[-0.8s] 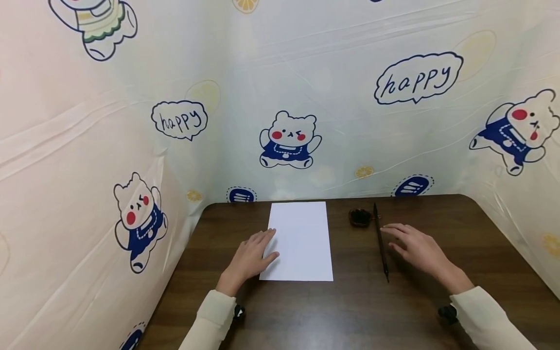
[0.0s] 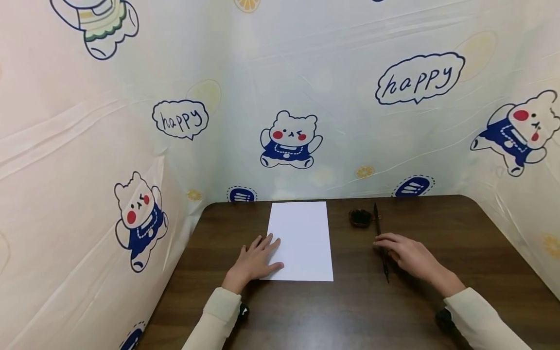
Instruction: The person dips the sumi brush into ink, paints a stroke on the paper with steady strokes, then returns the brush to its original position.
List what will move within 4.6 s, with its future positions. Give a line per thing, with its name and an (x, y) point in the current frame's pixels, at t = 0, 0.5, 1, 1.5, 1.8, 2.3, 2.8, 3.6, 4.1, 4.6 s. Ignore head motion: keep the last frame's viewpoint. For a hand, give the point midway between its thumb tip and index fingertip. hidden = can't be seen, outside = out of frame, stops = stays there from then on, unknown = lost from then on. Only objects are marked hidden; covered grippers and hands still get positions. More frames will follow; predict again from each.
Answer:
dark sumi brush: (382, 242) (382, 242) (381, 242) (380, 243) (380, 242) (378, 243) (378, 241) (380, 230) (388, 219) (388, 215)
right hand: (375, 250) (374, 253) (375, 255) (374, 255) (372, 254) (371, 253) (371, 250) (374, 239) (384, 225) (380, 220)

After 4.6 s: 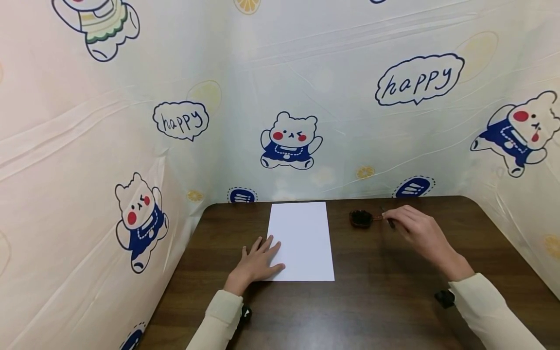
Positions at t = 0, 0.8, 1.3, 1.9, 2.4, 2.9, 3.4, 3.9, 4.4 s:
dark sumi brush: (388, 216) (383, 211) (381, 210) (380, 208) (384, 207) (387, 206) stops
right hand: (380, 221) (376, 215) (375, 211) (375, 210) (377, 208) (378, 207) stops

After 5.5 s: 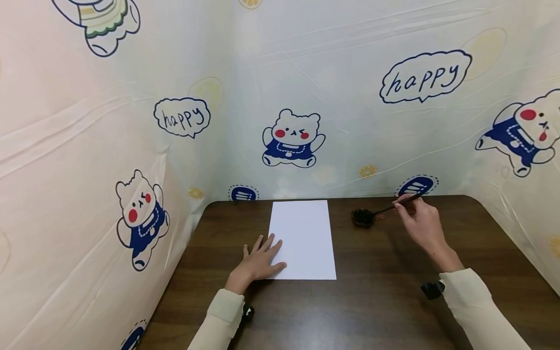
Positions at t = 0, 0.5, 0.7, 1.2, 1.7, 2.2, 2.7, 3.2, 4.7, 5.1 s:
dark sumi brush: (398, 204) (401, 205) (403, 205) (407, 207) (408, 207) (410, 207) (411, 208) (410, 205) stops
right hand: (390, 203) (395, 203) (397, 203) (402, 206) (404, 207) (406, 207) (409, 204) (405, 202) stops

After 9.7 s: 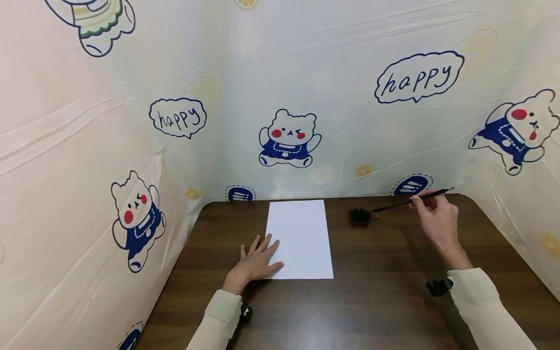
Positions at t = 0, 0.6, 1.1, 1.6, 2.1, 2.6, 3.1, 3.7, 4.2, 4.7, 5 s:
dark sumi brush: (412, 200) (407, 197) (401, 193) (394, 190) (384, 187) (368, 186) (356, 186) (339, 187) (328, 189) (319, 192) (315, 195)
right hand: (409, 197) (405, 193) (397, 190) (390, 187) (378, 184) (364, 182) (351, 182) (333, 184) (323, 185) (314, 188) (309, 190)

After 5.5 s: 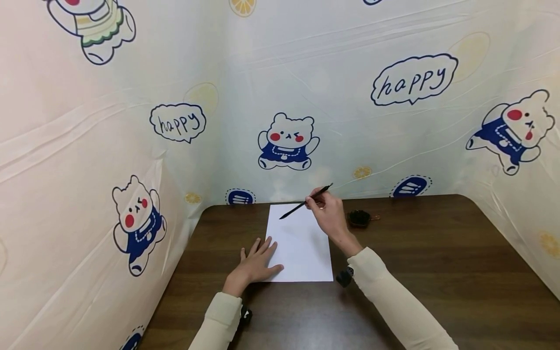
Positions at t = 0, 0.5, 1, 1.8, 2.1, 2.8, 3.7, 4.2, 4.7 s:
dark sumi brush: (306, 201) (301, 205) (296, 208) (294, 211) (293, 213) (294, 214) (303, 213) (310, 213) (316, 211)
right hand: (300, 197) (294, 202) (289, 205) (286, 208) (285, 211) (285, 213) (294, 212) (300, 211) (307, 210)

